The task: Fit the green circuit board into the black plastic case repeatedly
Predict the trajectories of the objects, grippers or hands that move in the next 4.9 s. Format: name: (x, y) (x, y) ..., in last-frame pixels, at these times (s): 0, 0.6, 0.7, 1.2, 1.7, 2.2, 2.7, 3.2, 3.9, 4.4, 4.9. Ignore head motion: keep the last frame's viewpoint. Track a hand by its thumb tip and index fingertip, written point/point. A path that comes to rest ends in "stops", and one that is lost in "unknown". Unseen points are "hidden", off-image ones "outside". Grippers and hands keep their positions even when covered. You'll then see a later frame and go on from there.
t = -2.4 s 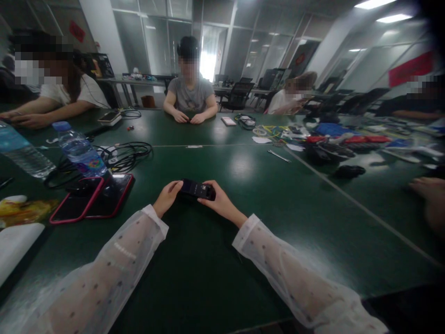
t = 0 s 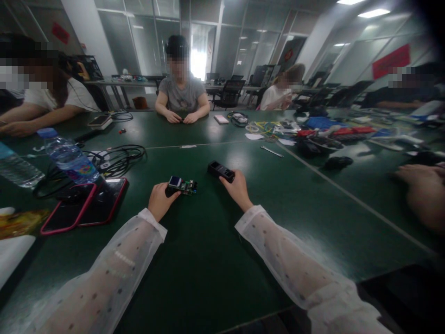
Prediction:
black plastic case: (221, 173) (221, 172) (221, 173) (216, 169) (191, 184) (189, 189) (190, 193) (192, 191) stops
right hand: (222, 178)/(228, 172) (224, 180)/(229, 169) (224, 179)/(228, 169) (218, 178)/(223, 167) (197, 195)/(197, 179) (196, 199)/(194, 183) (194, 201)/(192, 185) (196, 200)/(196, 182) (198, 195)/(197, 183) (200, 191)/(199, 180) (195, 201)/(197, 183)

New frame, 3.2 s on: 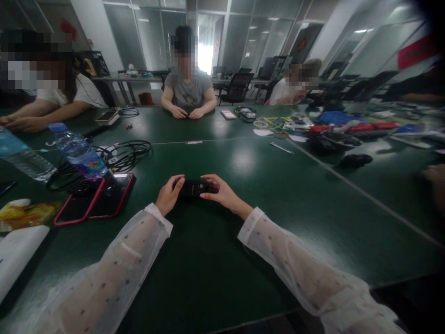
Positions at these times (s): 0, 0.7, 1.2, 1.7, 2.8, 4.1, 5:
black plastic case: (199, 187) (197, 186) (196, 183) (199, 185) (205, 177) (230, 168) (228, 169)
right hand: (202, 197)/(202, 179) (205, 192)/(204, 179) (207, 187)/(206, 176) (202, 198)/(203, 180) (206, 187)/(211, 175) (230, 174)/(236, 167) (231, 174)/(237, 163)

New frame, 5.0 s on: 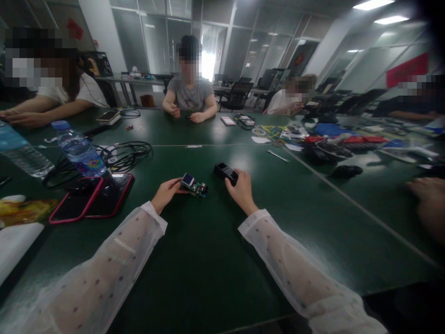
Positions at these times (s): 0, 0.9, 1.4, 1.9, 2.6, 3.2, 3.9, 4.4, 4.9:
black plastic case: (226, 173) (205, 174) (197, 183) (196, 188) (195, 185) (196, 185) (196, 188) stops
left hand: (183, 182)/(185, 178) (183, 182)/(185, 178) (176, 173)/(184, 179) (189, 184)/(186, 177) (185, 181)/(186, 178) (183, 180)/(191, 181) stops
right hand: (229, 178)/(235, 169) (210, 185)/(215, 169) (201, 195)/(203, 179) (200, 197)/(201, 182) (206, 187)/(205, 179) (206, 187)/(204, 179) (196, 200)/(200, 181) stops

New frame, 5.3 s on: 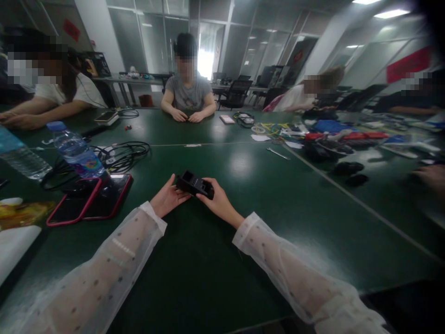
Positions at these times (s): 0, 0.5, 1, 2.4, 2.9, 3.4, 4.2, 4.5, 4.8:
black plastic case: (196, 185) (232, 161) (233, 170) (232, 173) (232, 173) (232, 172) (221, 170) (199, 181) (197, 181)
left hand: (176, 176)/(188, 182) (179, 180)/(188, 180) (179, 180)/(188, 180) (180, 180)/(183, 177) (169, 182)/(169, 174) (167, 188)/(168, 172) (173, 178)/(172, 174) (172, 179)/(173, 176) (173, 180)/(175, 175)
right hand: (199, 195)/(201, 181) (230, 171)/(239, 161) (231, 176)/(240, 168) (201, 195)/(197, 182) (200, 192)/(200, 179) (233, 174)/(238, 166) (221, 178)/(228, 165) (203, 190)/(206, 173) (200, 190)/(203, 173)

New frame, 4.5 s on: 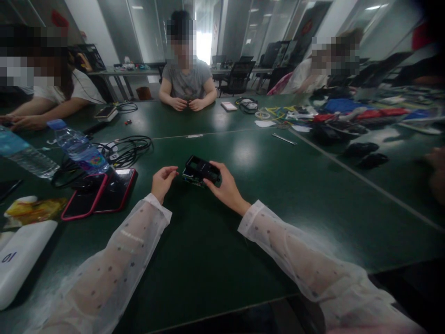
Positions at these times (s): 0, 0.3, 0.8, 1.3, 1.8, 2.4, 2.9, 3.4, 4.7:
black plastic case: (203, 171) (201, 171) (196, 176) (196, 181) (196, 181) (192, 180) (193, 177) (196, 177) (232, 160)
left hand: (176, 171)/(177, 168) (177, 172)/(179, 167) (177, 168)/(179, 166) (181, 171)/(187, 173) (181, 171)/(187, 173) (190, 181)/(185, 166) (191, 184)/(186, 167) (191, 183)/(186, 166) (187, 182)/(184, 167)
right hand: (207, 180)/(210, 162) (204, 180)/(206, 162) (201, 186)/(202, 170) (200, 191)/(197, 174) (204, 179)/(202, 172) (204, 178)/(202, 173) (205, 175)/(203, 174) (203, 186)/(203, 169) (231, 165)/(239, 157)

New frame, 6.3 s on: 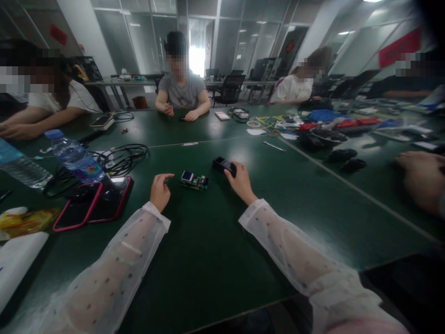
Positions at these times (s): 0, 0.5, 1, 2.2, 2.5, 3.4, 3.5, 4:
black plastic case: (225, 167) (216, 164) (197, 177) (195, 186) (197, 185) (195, 184) stops
left hand: (165, 186)/(173, 175) (168, 189)/(177, 179) (173, 185)/(177, 179) (179, 180)/(181, 178) (179, 180)/(181, 178) (178, 178)/(180, 178) (178, 178)/(180, 178) (186, 190)/(181, 176)
right hand: (227, 171)/(232, 162) (221, 172)/(225, 158) (203, 185)/(201, 169) (200, 193)/(198, 179) (201, 191)/(199, 178) (200, 193)/(200, 178) (200, 192)/(200, 177) (202, 189)/(202, 175)

